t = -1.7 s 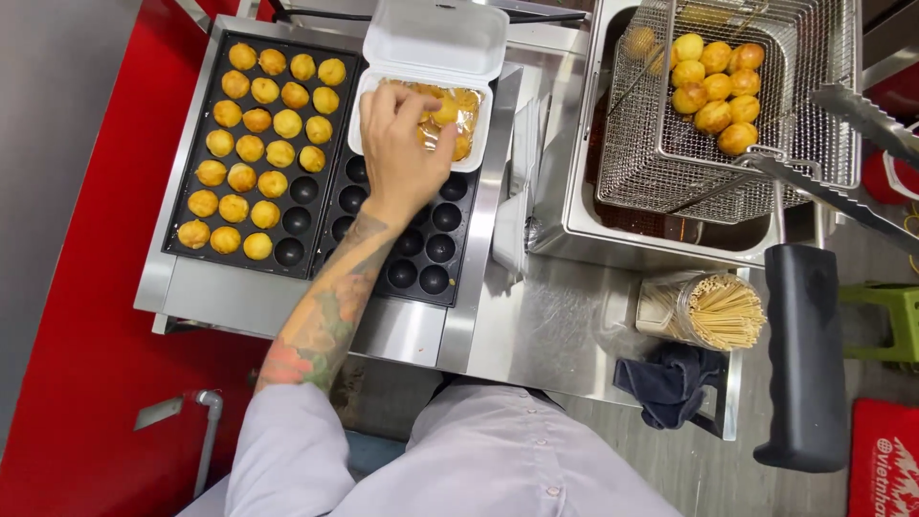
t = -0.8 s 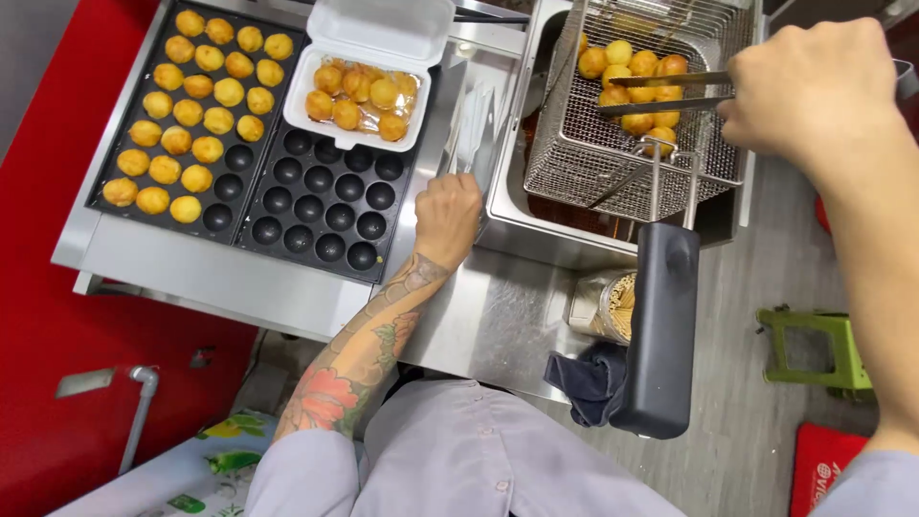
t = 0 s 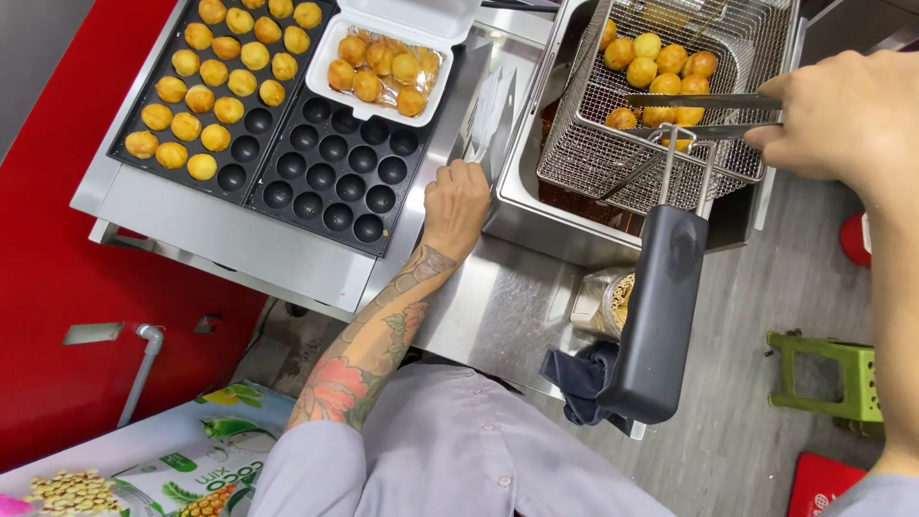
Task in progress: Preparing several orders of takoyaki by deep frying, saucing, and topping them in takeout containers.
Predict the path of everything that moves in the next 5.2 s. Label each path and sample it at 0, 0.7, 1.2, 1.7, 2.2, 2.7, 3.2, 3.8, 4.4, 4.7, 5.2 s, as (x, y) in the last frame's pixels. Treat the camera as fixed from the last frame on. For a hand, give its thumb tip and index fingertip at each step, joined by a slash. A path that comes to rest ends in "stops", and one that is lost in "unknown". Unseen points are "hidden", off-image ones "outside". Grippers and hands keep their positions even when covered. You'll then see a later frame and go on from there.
metal tongs: (747, 115) (736, 113) (733, 118) (730, 122) (722, 120) (730, 122) (764, 122) (735, 174) (822, 126) (764, 122) (643, 167)
foil-lined white foam clamshell box: hidden hidden hidden hidden (464, 171) (458, 210) (383, 268) (436, 182) (425, 199) (413, 191) (421, 170)
takoyaki ball: (620, 121) (620, 121) (620, 121) (620, 121) (620, 121) (620, 121) (635, 115) (556, 144) (396, 247) (397, 244) (403, 227)
takoyaki ball: (658, 115) (658, 115) (658, 115) (658, 115) (658, 115) (658, 115) (658, 115) (658, 115) (658, 115) (652, 123) (441, 206)
left hand: (467, 187)/(468, 185) (475, 183)/(475, 181) (466, 189)/(468, 188) (467, 220)/(469, 206) (453, 254)/(450, 247) (454, 284)/(443, 278) (299, 323)/(288, 323) (391, 273)/(378, 210) (346, 252)/(384, 225) (348, 249)/(383, 221) (365, 231)/(388, 205)
right hand: (761, 138)/(774, 95) (758, 139)/(771, 96) (747, 143)/(755, 102) (744, 148)/(758, 104) (748, 147)/(761, 101) (751, 144)/(758, 104) (793, 143)/(786, 121) (759, 222)/(753, 188) (856, 161)/(882, 117) (799, 147)/(813, 117) (681, 201)/(671, 129)

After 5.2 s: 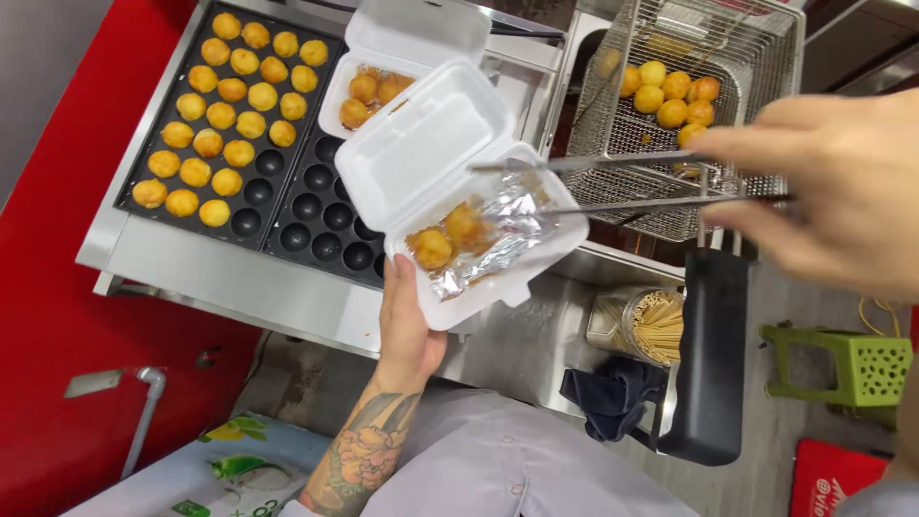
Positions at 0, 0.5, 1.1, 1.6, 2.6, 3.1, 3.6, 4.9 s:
metal tongs: (682, 184) (790, 120) (745, 147) (778, 115) (789, 138) (820, 109) (831, 118) (681, 108)
foil-lined white foam clamshell box: (452, 194) (425, 199) (459, 189) (445, 188) (446, 173) (435, 166) (419, 168) (301, 207)
takoyaki ball: (429, 248) (400, 260) (428, 249) (417, 249) (423, 235) (414, 232) (419, 235) (331, 242)
takoyaki ball: (465, 225) (431, 233) (458, 224) (449, 223) (452, 209) (445, 205) (447, 208) (346, 215)
takoyaki ball: (671, 112) (682, 119) (488, 197) (472, 198) (480, 184) (472, 179) (472, 184) (362, 191)
takoyaki ball: (699, 112) (699, 112) (699, 112) (683, 119) (446, 264) (440, 263) (444, 263) (355, 263)
takoyaki ball: (692, 135) (692, 135) (692, 135) (692, 135) (679, 148) (471, 241) (475, 243) (373, 237)
takoyaki ball: (688, 165) (688, 165) (688, 165) (688, 165) (688, 165) (688, 165) (679, 108) (392, 205)
left hand: (402, 258)/(418, 230) (377, 271)/(382, 234) (406, 257)/(411, 226) (398, 257)/(399, 221) (389, 243)/(409, 205) (387, 242)/(406, 207) (387, 247)/(392, 212) (313, 270)/(277, 267)
right hand: (723, 216)/(709, 147) (823, 144)/(853, 130) (784, 188)/(783, 125) (792, 128)/(814, 112) (822, 162)/(851, 145) (883, 131)/(890, 89) (847, 162)/(850, 148) (737, 147)/(742, 95)

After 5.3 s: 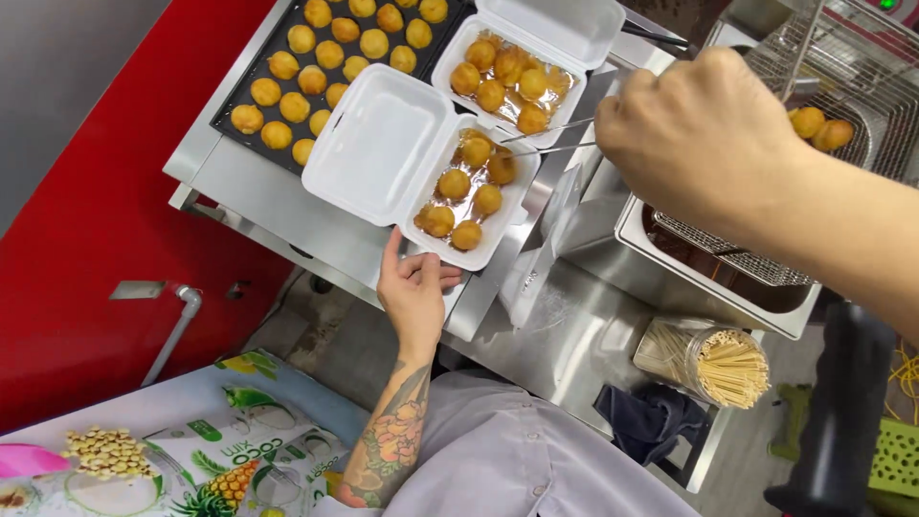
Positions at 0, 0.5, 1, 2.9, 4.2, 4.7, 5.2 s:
metal tongs: (603, 129) (575, 136) (650, 54) (835, 242) (887, 214) (904, 140) (918, 203)
foil-lined white foam clamshell box: (543, 244) (543, 244) (562, 224) (528, 208) (595, 190) (571, 203) (581, 186)
takoyaki ball: (501, 168) (501, 180) stops
takoyaki ball: (533, 83) (533, 83) (545, 76) (610, 194) (523, 241) (508, 246) (516, 239)
takoyaki ball: hidden hidden hidden hidden (576, 221) (555, 233) (561, 223)
pale takoyaki ball: (812, 114) (812, 114) (812, 114) (812, 114) (812, 114) (779, 113) (598, 203)
left hand: (430, 256)/(398, 228) (437, 249)/(408, 221) (542, 310)/(542, 275) (482, 270)/(477, 219) (524, 232)/(549, 202) (512, 239)/(526, 204) (526, 230)/(535, 197)
right hand: (647, 127)/(660, 118) (611, 139)/(617, 123) (704, 67)/(696, 53) (912, 282)/(908, 256) outside outside outside

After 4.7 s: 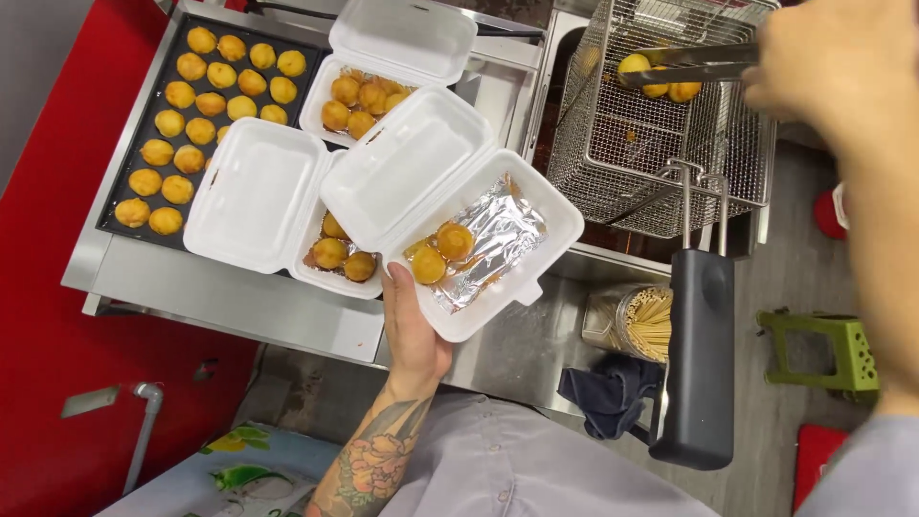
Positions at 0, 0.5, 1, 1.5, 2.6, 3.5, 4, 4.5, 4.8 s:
metal tongs: (740, 62) (736, 120) (749, 70) (712, 184) (782, 127) (738, 246) outside (564, 319) (588, 322)
foil-lined white foam clamshell box: (445, 213) (448, 193) (442, 195) (448, 183) (470, 192) (468, 215) (436, 290) (445, 386) (475, 392)
takoyaki ball: (427, 264) (430, 254) (429, 252) (428, 243) (443, 248) (447, 275) (396, 342) (394, 414) (429, 408)
takoyaki ball: (454, 241) (457, 229) (456, 226) (455, 219) (472, 227) (476, 253) (429, 336) (425, 422) (455, 418)
pale takoyaki ball: (633, 69) (486, 201) (483, 203) (494, 199) (503, 207) (504, 222) (465, 315) (461, 419) (484, 422)
takoyaki ball: (655, 85) (655, 85) (649, 75) (460, 280) (466, 277) (471, 296) (412, 370) (396, 445) (426, 438)
takoyaki ball: hidden hidden hidden hidden (503, 258) (504, 276) (447, 372) (426, 460) (452, 451)
browned takoyaki ball: (684, 89) (684, 89) (684, 89) (684, 89) (684, 89) (543, 248) (483, 347) (465, 454) (484, 455)
left hand: (392, 263)/(409, 224) (403, 251)/(415, 216) (402, 252)/(410, 217) (391, 243)/(425, 207) (407, 244)/(428, 215) (413, 264)/(425, 226) (358, 325)/(398, 289) (370, 392)/(411, 362) (416, 384)/(446, 368)
right hand: (763, 85)/(799, 58) (798, 159)/(793, 102) (777, 91)/(808, 65) (773, 202)/(755, 149) (840, 171)/(838, 134) (857, 220)/(859, 159) outside (558, 337)/(561, 346) (565, 343)/(574, 341)

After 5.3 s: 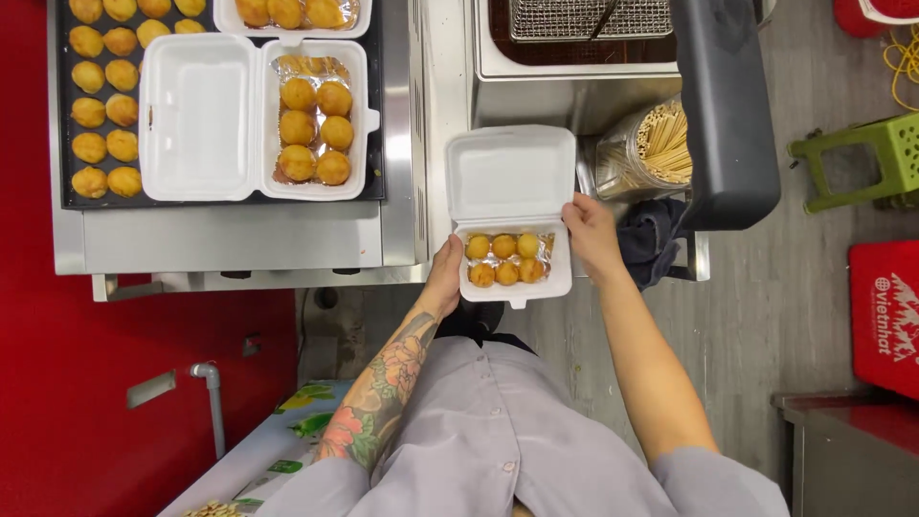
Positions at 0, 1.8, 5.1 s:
foil-lined white foam clamshell box: (511, 218) (210, 29) (210, 29)
takoyaki ball: (478, 247) (506, 213) (506, 213)
takoyaki ball: (504, 246) (520, 209) (520, 209)
pale takoyaki ball: (527, 246) (524, 203) (524, 203)
takoyaki ball: (481, 274) (486, 239) (486, 239)
takoyaki ball: (507, 273) (521, 236) (521, 236)
browned takoyaki ball: (530, 270) (512, 222) (512, 222)
left hand: (453, 237)/(474, 234) outside outside
right hand: (567, 204)/(556, 198) outside outside

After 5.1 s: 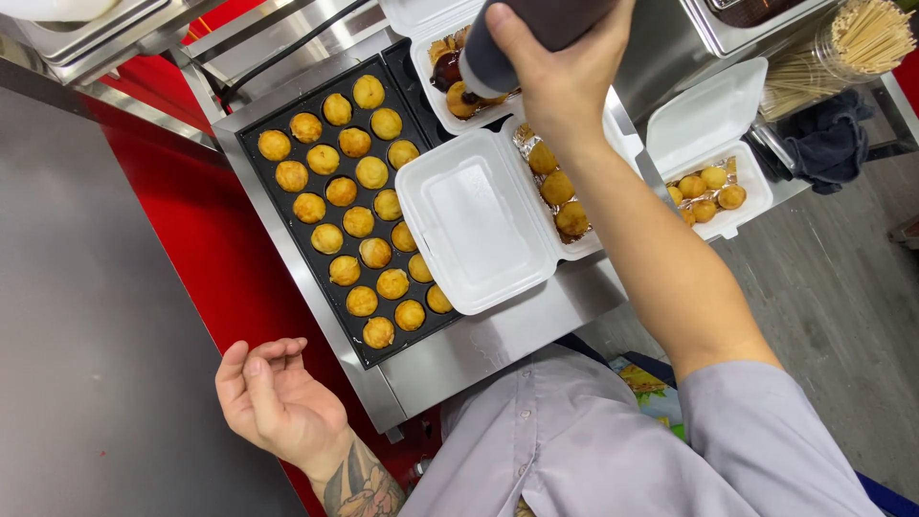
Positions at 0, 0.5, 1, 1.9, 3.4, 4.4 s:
squeeze bottle of dark sauce: (524, 36) (601, 35) (669, 34) (579, 65) (672, 88) (736, 165)
left hand: (251, 360)/(243, 342) (252, 367)/(241, 349) (258, 365)/(246, 348) (313, 421)/(294, 407) (344, 396)/(323, 381) (386, 358)/(369, 341)

